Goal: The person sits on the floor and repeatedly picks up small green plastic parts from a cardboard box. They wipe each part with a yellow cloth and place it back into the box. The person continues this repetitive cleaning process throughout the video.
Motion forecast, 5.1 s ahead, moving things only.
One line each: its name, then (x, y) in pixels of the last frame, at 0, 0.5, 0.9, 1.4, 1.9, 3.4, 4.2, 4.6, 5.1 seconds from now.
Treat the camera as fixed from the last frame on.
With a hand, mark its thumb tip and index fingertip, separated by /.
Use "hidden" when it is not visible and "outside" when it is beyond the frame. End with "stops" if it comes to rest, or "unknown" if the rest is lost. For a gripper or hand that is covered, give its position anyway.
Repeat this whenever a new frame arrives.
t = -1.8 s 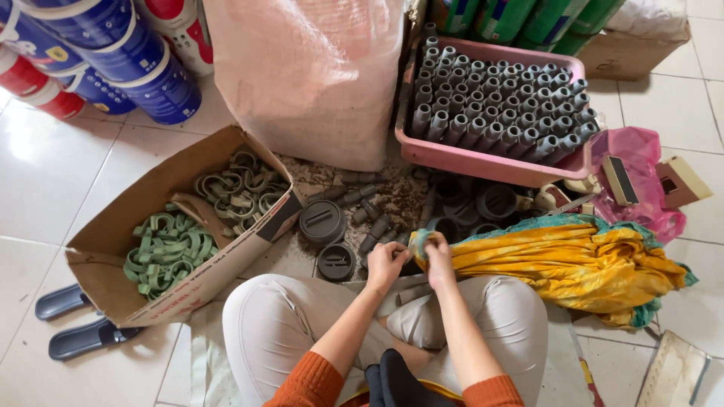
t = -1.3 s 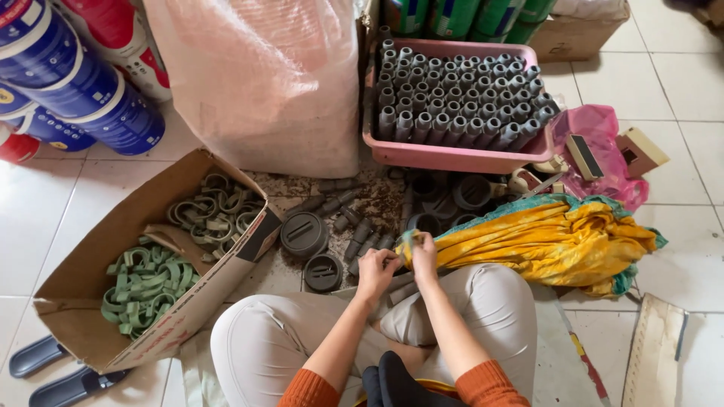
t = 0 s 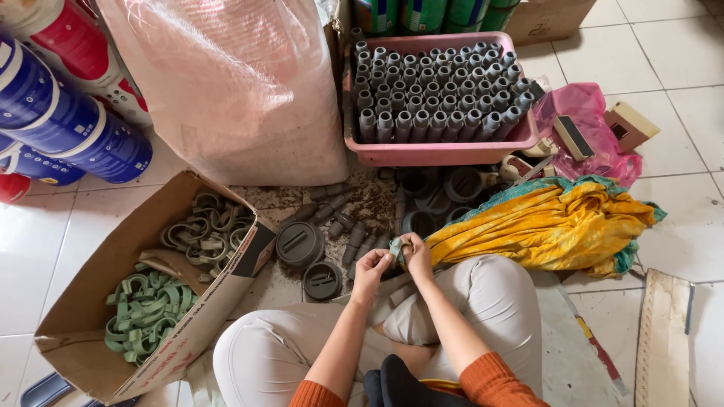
pale grey-green plastic pipe clamp: (395, 249) (392, 245) (400, 245) (397, 247) (398, 246) (382, 257) (392, 258) (390, 253) (383, 248)
right hand: (405, 245)/(399, 239) (398, 247)/(396, 236) (405, 247)/(408, 239) (396, 253)/(395, 246) (392, 250)/(394, 246) (392, 245)/(379, 238) (402, 230)/(391, 222) (396, 237)/(396, 237) (397, 235)/(393, 234)

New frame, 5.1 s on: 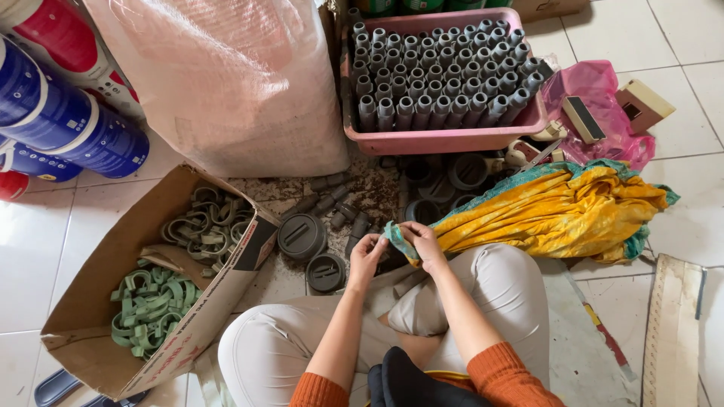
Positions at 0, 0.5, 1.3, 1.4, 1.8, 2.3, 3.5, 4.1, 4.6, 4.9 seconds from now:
yellow cloth with teal edge: (547, 214) (549, 214) (533, 220) (534, 220) (525, 228) (527, 220) (547, 197) (551, 208) (548, 220) (543, 223)
pale grey-green plastic pipe clamp: (385, 239) (385, 242) (351, 232) (340, 229) (209, 211) (237, 224) (243, 229) stops
mint green plastic pipe clamp: hidden hidden hidden hidden hidden hidden hidden (373, 205) (380, 245) (382, 253)
left hand: (386, 239)/(384, 239) (387, 239)/(390, 239) (353, 242)/(343, 236) (343, 241)/(336, 236) (211, 221)/(203, 217) (231, 225)/(229, 226) (371, 164)/(366, 155) (374, 210)/(373, 205) (383, 250)/(372, 237) (386, 253)/(379, 238)
right hand: (399, 225)/(395, 224) (401, 225)/(400, 228) (403, 230)/(403, 226) (403, 230)/(402, 226) (400, 229)/(398, 227) (400, 233)/(402, 231) (433, 193)/(440, 193) (433, 199)/(439, 197) (386, 241)/(391, 230) (384, 242)/(391, 249)

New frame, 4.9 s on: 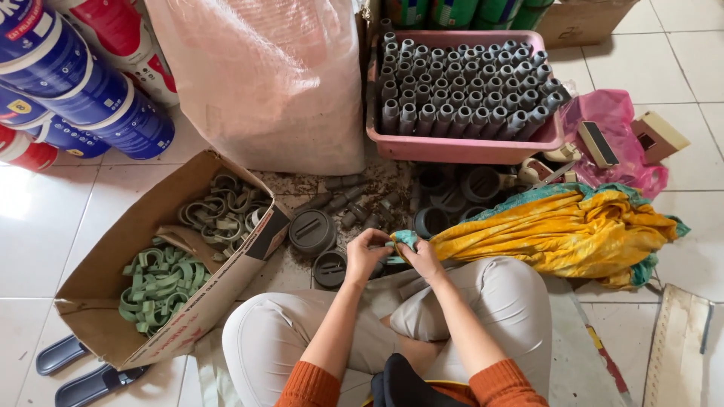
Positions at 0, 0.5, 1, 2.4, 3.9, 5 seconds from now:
mint green plastic pipe clamp: (390, 251) (398, 250) (396, 247) (400, 246) (405, 232) (385, 230)
left hand: (395, 250)/(389, 235) (401, 257)/(396, 238) (403, 253)/(397, 244) (407, 259)/(402, 249) (402, 245)/(398, 233) (379, 239)/(381, 249)
right hand: (393, 241)/(399, 249) (403, 238)/(407, 248) (405, 227)/(407, 233) (413, 229)/(414, 232) (411, 225)/(406, 226) (389, 256)/(397, 256)

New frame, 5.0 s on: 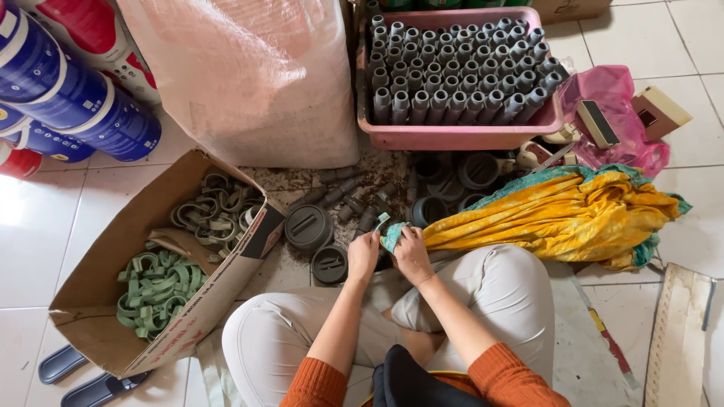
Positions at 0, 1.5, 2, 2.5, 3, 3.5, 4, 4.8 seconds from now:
yellow cloth with teal edge: (554, 217) (560, 217) (560, 218) (560, 216) (560, 216) (558, 216) (551, 221) (528, 226)
mint green plastic pipe clamp: (382, 223) (393, 222) (374, 226) (404, 243) (402, 229) (369, 210) (373, 231) (141, 265)
left hand: (376, 232)/(379, 243) (395, 234)/(383, 218) (368, 229)/(374, 234) (414, 259)/(413, 249) (399, 239)/(393, 231) (361, 223)/(355, 211) (372, 245)/(365, 235) (151, 274)/(131, 286)
right hand: (388, 249)/(395, 249) (395, 241)/(401, 232) (406, 242)/(407, 240) (404, 226)/(405, 226) (432, 217)/(426, 225) (412, 227)/(417, 225) stops

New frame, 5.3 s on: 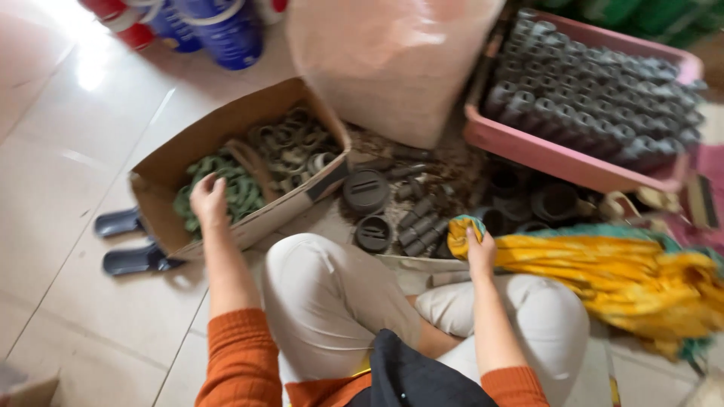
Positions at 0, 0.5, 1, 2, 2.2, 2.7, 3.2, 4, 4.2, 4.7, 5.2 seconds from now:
yellow cloth with teal edge: (605, 277) (616, 279) (628, 277) (616, 279) (612, 277) (618, 279) (636, 282) (626, 282) (631, 282) (634, 282) (639, 282)
grey plastic pipe clamp: hidden hidden hidden (441, 233) (457, 236) (450, 240) (460, 227) (476, 233) (464, 228) (450, 226) (456, 233)
left hand: (222, 180)/(213, 174) (406, 166)/(408, 156) (450, 182)/(437, 176) (454, 251)/(453, 240) (455, 250)/(455, 236) (463, 258)/(460, 240) (466, 235)/(459, 221) (471, 242)/(470, 229) (463, 235)/(457, 224) (442, 226)/(437, 221) (449, 226)/(449, 220)
right hand: (469, 227)/(478, 227) (500, 234)/(504, 223) (501, 227)/(505, 228) (454, 230)/(453, 224) (476, 229)/(473, 225) (457, 230)/(455, 226) (471, 220)/(467, 213) (493, 237)/(487, 229) (489, 228)/(479, 223) (507, 232)/(505, 225) (451, 243)/(455, 241)

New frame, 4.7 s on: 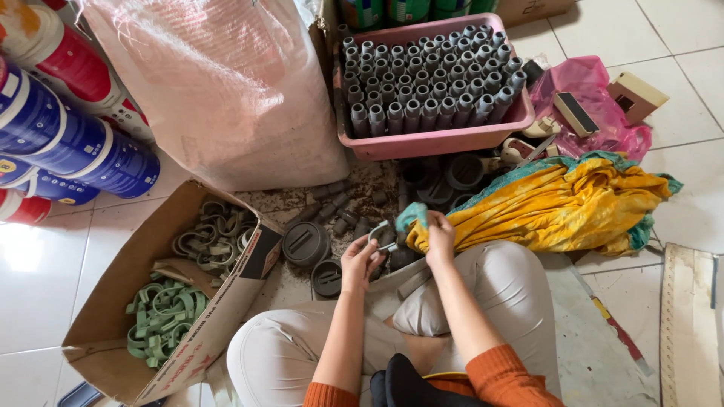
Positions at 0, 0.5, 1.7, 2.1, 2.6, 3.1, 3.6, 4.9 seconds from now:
yellow cloth with teal edge: (546, 207) (547, 206) (545, 206) (545, 206) (541, 211) (528, 219) (516, 226) (541, 207)
grey plastic pipe clamp: (382, 236) (387, 240) (387, 244) (381, 247) (406, 248) (376, 245) (189, 234) hidden
left hand: (374, 240)/(370, 237) (377, 238)/(376, 232) (396, 247)/(389, 252) (388, 239)/(392, 234) (408, 266)/(405, 256) (378, 254)/(368, 246) (212, 232)/(192, 236) (381, 192)/(380, 184)
right hand: (430, 216)/(426, 212) (388, 251)/(391, 248) (403, 234)/(404, 229) (385, 239)/(382, 231) (431, 223)/(423, 220) (422, 229)/(414, 226) (416, 229)/(410, 226) (414, 233)/(411, 230)

